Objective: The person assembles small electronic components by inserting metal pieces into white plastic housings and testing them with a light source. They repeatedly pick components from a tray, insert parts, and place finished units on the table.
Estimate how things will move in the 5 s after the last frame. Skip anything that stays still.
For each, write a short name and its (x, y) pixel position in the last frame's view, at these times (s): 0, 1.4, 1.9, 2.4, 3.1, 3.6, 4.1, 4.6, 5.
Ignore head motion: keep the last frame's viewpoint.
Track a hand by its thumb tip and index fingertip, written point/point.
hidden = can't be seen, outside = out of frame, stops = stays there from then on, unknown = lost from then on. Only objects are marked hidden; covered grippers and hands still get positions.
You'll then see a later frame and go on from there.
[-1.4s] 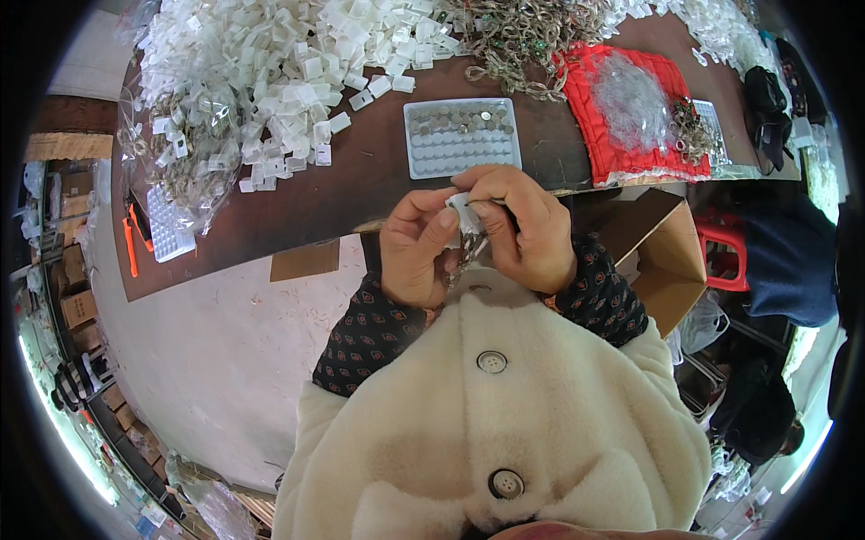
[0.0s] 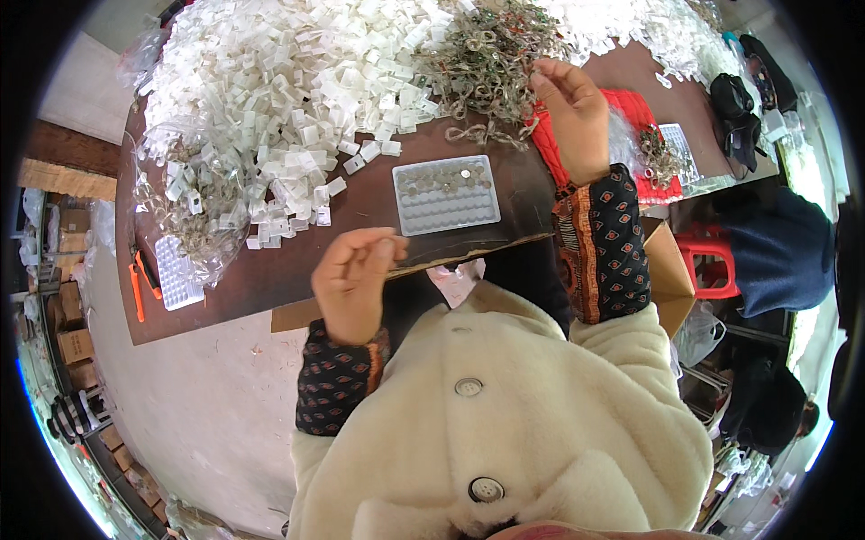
white hinged plastic housing: hidden hidden hidden (413, 218) (406, 244) (393, 242) (383, 247) (386, 255) (360, 242)
coiled LED wire with circuit board: hidden (483, 245) (454, 229) (457, 269) (458, 279) (445, 276) (446, 293) (454, 261) (404, 289)
left hand: (385, 245)/(387, 230) (462, 226)/(466, 215) (329, 200)/(311, 190) (392, 220)/(386, 201) (419, 272)/(402, 247) (408, 274)/(388, 257) (403, 272)/(376, 259) (399, 280)/(377, 263) (361, 266)/(356, 253)
right hand: (535, 79)/(535, 67) (495, 226)/(484, 209) (466, 231)/(454, 219) (451, 274)/(438, 263) (450, 255)/(445, 243) (439, 276)/(425, 254) (427, 275)/(417, 257) (430, 272)/(440, 256) (424, 269)/(426, 249)

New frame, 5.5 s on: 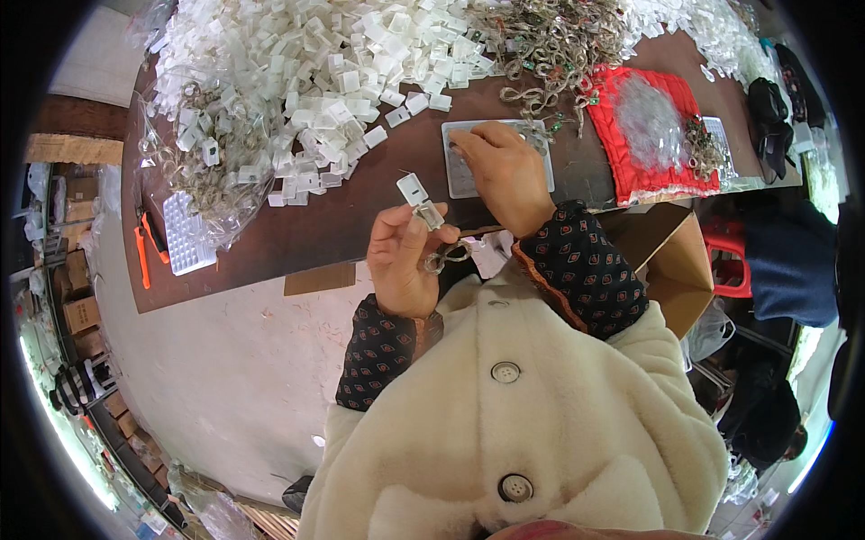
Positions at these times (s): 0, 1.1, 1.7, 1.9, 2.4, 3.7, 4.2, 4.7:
white hinged plastic housing: (420, 201) (441, 197) (430, 191) (422, 191) (421, 193) (443, 226) (495, 225) (495, 223)
coiled LED wire with circuit board: (447, 255) (454, 267) (442, 252) (437, 254) (432, 270) (450, 284) (494, 274) (488, 271)
left hand: (412, 225)/(411, 210) (428, 222)/(433, 212) (412, 208)/(422, 200) (407, 208)/(417, 200) (412, 217)/(417, 207) (420, 223)/(461, 200) (479, 222)/(490, 230) (474, 216)/(486, 222)
right hand: (466, 153)/(457, 135) (466, 210)/(449, 199) (468, 139)/(458, 124) (457, 160)/(448, 147) (450, 233)/(438, 210) (478, 241)/(467, 235) (634, 169)/(636, 157) (610, 127)/(610, 120)

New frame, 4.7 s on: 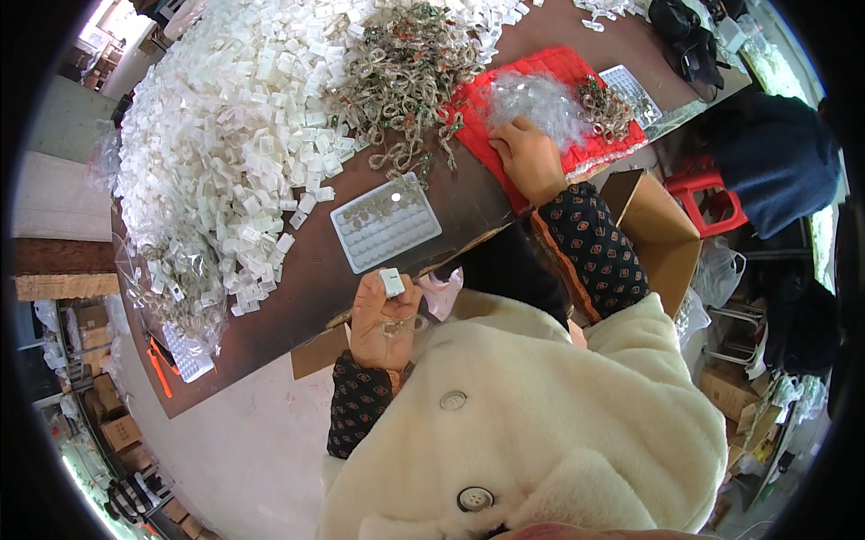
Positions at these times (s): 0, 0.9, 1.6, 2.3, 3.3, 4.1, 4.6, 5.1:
white hinged plastic housing: (392, 282) (378, 283) (392, 266) (445, 230) (364, 270) (314, 260) hidden hidden
coiled LED wire with circuit board: (399, 325) (389, 323) (397, 308) (457, 267) hidden hidden hidden hidden
coiled LED wire with circuit board: hidden hidden hidden hidden (424, 173) (397, 261) (409, 252) (398, 250)
left hand: (370, 283)/(385, 284) (364, 282)/(373, 266) (380, 266)/(384, 251) (424, 233)/(432, 219) (389, 265)/(381, 244) (340, 244)/(335, 235) (317, 211)/(305, 201) (371, 283)/(361, 269)
right hand: (494, 138)/(493, 131) (402, 274)/(367, 264) (415, 260)/(407, 255) (491, 197)/(490, 184) (420, 175)/(413, 172) (416, 265)/(400, 258) (425, 250)/(414, 247) (391, 246)/(389, 233)

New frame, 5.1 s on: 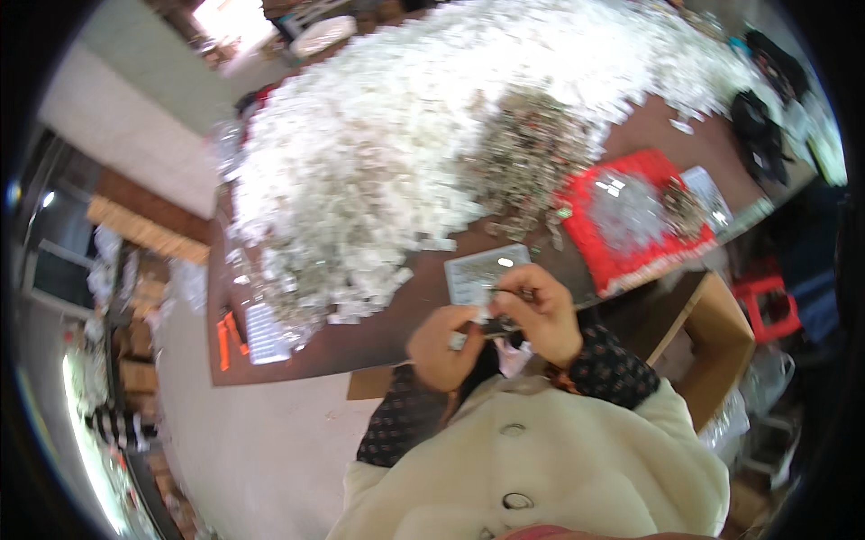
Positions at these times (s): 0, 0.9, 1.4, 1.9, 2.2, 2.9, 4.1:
coiled LED wire with circuit board: (503, 304) (505, 327) (496, 327) (483, 334) (477, 335) (475, 334) (481, 340)
white hinged plastic housing: (481, 308) (462, 312) (452, 316) (450, 317) (443, 320) (441, 316) (437, 317)
white hinged plastic housing: (457, 342) (448, 338) (442, 340) (437, 345) (431, 346) (427, 345) hidden
left hand: (473, 325)/(470, 311) (473, 325)/(465, 311) (464, 329)/(453, 322) (461, 337)/(450, 328) (456, 337)/(444, 332) (450, 335)/(434, 324) (434, 332)/(431, 324)
right hand: (499, 299)/(499, 288) (497, 320)/(491, 309) (487, 326)/(480, 315) (481, 334)/(473, 324) (475, 337)/(468, 327) (467, 337)/(458, 325) (465, 334)/(478, 326)

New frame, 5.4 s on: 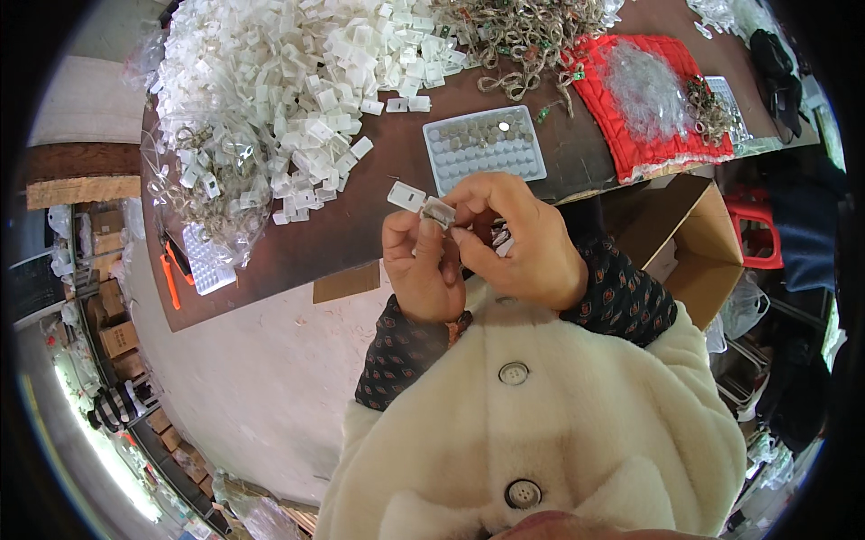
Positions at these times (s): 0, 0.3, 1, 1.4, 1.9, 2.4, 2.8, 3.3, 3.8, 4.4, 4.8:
coiled LED wire with circuit board: (495, 235) (482, 243) (483, 241) (494, 248) (492, 247) (482, 277) (473, 263) (481, 268) stops
white hinged plastic housing: (422, 204) (422, 208) (411, 221) (410, 239) (405, 243) (401, 229) (404, 219) (445, 204) (449, 195) stops
white hinged plastic housing: hidden hidden (402, 260) (401, 272) (393, 275) hidden hidden hidden hidden (428, 239) (430, 244)
left hand: (415, 223)/(416, 218) (425, 233)/(412, 227) (418, 245)/(397, 238) (423, 253)/(401, 245) (418, 261)/(393, 245) (405, 252)/(395, 234) (399, 240)/(402, 227) (431, 220)/(442, 213) (439, 213)/(451, 206) (447, 218)/(444, 200) (447, 222)/(447, 206)
right hand: (464, 239)/(455, 206) (463, 241)/(454, 208) (461, 240)/(448, 206) (454, 245)/(445, 203) (454, 247)/(441, 206) (449, 255)/(433, 202) (448, 248)/(438, 188) (542, 144)/(539, 127) (520, 141)/(525, 130) (480, 211)/(472, 200) (484, 218)/(472, 207)

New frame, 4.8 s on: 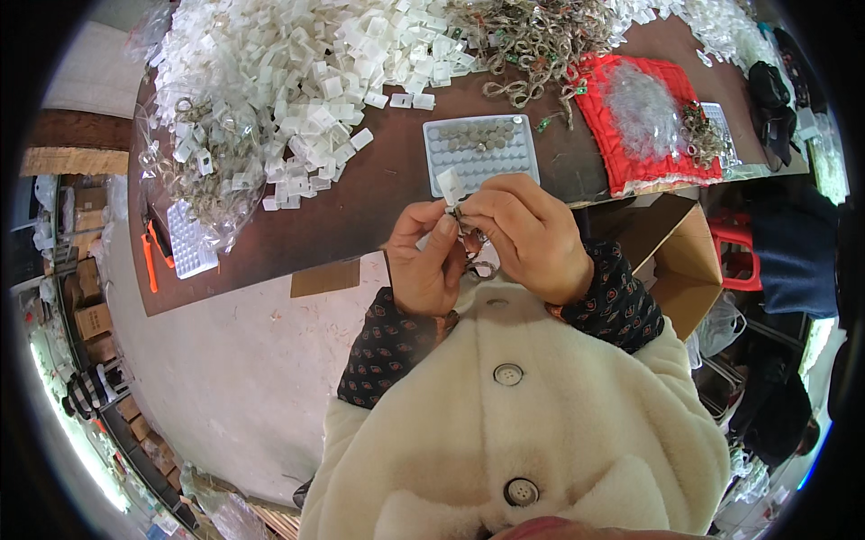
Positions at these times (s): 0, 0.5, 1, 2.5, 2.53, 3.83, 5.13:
coiled LED wire with circuit board: (478, 265) (476, 266) (469, 258) (480, 281) (480, 280) (506, 266) (486, 266)
white hinged plastic housing: (453, 193) (451, 190) (444, 193) (452, 225) (452, 224) (490, 217) (486, 226)
white hinged plastic housing: (424, 242) hidden hidden (445, 262) (445, 261) (478, 250) (446, 243)
left hand: (443, 221)/(444, 204) (442, 217)/(446, 205) (433, 210)/(438, 201) (420, 219)/(445, 218) (420, 219)/(445, 216) (473, 210)/(489, 215) (472, 222)/(471, 212)
right hand: (482, 218)/(473, 207) (484, 221)/(465, 201) (492, 159)/(483, 143) (472, 239)/(459, 223) (471, 239)/(458, 224) (617, 147)/(619, 141) (513, 222)/(512, 210)

